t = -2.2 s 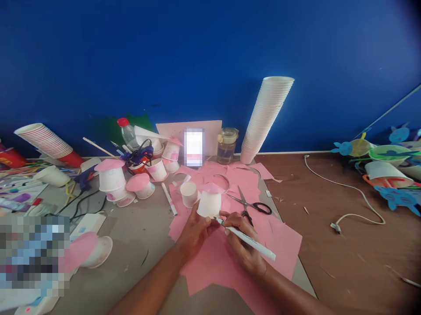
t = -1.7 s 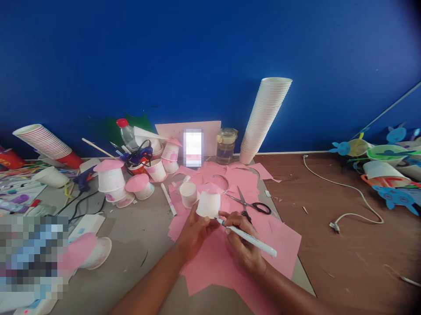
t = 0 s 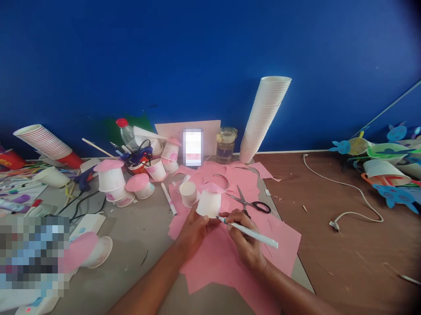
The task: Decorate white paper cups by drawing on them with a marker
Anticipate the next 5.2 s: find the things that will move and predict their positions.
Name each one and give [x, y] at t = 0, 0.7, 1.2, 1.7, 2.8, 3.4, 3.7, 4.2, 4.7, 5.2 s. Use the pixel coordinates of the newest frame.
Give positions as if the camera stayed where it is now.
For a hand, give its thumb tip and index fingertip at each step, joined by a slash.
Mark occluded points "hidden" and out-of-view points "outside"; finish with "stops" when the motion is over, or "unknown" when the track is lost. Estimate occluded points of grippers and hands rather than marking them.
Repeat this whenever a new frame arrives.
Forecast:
right hand: [229, 222]/[227, 226] [229, 220]/[227, 224] [233, 220]/[230, 221] [236, 223]/[226, 217] [229, 224]/[224, 226] [228, 223]/[222, 225] [228, 220]/[223, 220] [228, 219]/[224, 218] [226, 221]/[220, 219] [226, 222]/[220, 223]

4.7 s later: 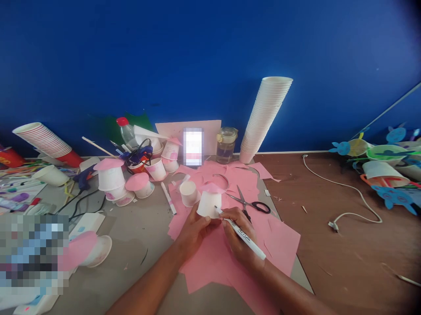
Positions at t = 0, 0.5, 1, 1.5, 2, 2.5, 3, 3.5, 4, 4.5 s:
right hand: [226, 220]/[221, 218] [227, 221]/[220, 221] [231, 218]/[227, 217] [230, 218]/[226, 216] [230, 219]/[225, 218] [228, 221]/[224, 220] [230, 220]/[226, 219] [232, 219]/[230, 212] [228, 220]/[225, 219] [229, 221]/[223, 220]

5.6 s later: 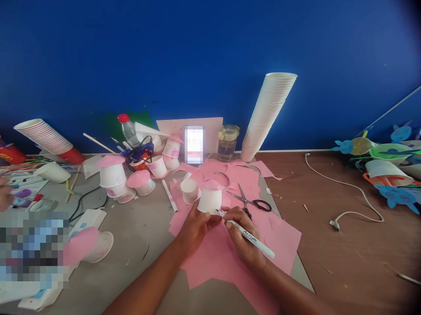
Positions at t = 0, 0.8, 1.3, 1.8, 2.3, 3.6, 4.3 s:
white acrylic marker with green collar: [247, 234] [247, 230] [251, 229] [248, 231] [249, 230] [241, 229] [239, 227]
left hand: [212, 211]/[212, 197] [212, 212]/[211, 195] [211, 211]/[212, 197] [212, 211]/[212, 196] [211, 210]/[212, 196] [208, 212]/[217, 198] [208, 212]/[220, 203]
right hand: [229, 222]/[225, 222] [228, 220]/[225, 218] [233, 217]/[228, 217] [230, 217]/[226, 218] [231, 216]/[227, 217] [229, 216]/[229, 205] [229, 215]/[228, 205]

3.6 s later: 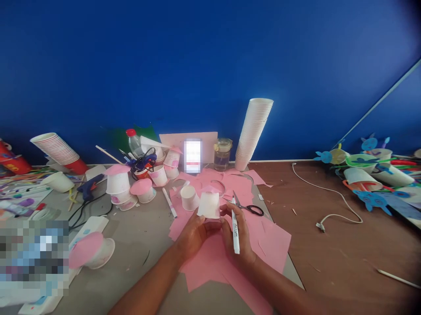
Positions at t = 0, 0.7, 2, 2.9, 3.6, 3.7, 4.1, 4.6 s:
white acrylic marker with green collar: [235, 229] [234, 228] [238, 227] [235, 228] [231, 239] [228, 242] [228, 238] [229, 228]
left hand: [205, 214]/[213, 203] [205, 214]/[216, 207] [208, 216]/[216, 203] [203, 214]/[213, 206] [198, 209]/[210, 211] [198, 209]/[211, 211] [198, 210]/[212, 212] [209, 221]/[211, 198]
right hand: [224, 218]/[224, 208] [224, 218]/[223, 208] [227, 215]/[225, 206] [226, 218]/[224, 208] [224, 225]/[220, 215] [222, 228]/[217, 217] [222, 226]/[219, 213] [222, 218]/[218, 208]

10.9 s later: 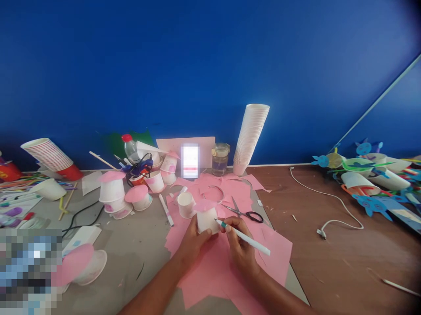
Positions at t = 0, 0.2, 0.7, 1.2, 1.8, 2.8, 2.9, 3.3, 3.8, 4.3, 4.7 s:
white acrylic marker with green collar: [243, 237] [243, 238] [242, 242] [242, 240] [239, 242] [238, 250] [238, 251] [236, 248] [234, 250] [242, 244] [238, 249]
right hand: [229, 225]/[225, 228] [226, 227]/[223, 229] [226, 229]/[222, 228] [227, 229]/[222, 228] [224, 231]/[220, 228] [220, 235]/[214, 236] [221, 234]/[214, 235] [220, 233]/[212, 233] [218, 234]/[210, 236] [227, 228]/[221, 227] [223, 232]/[217, 232]

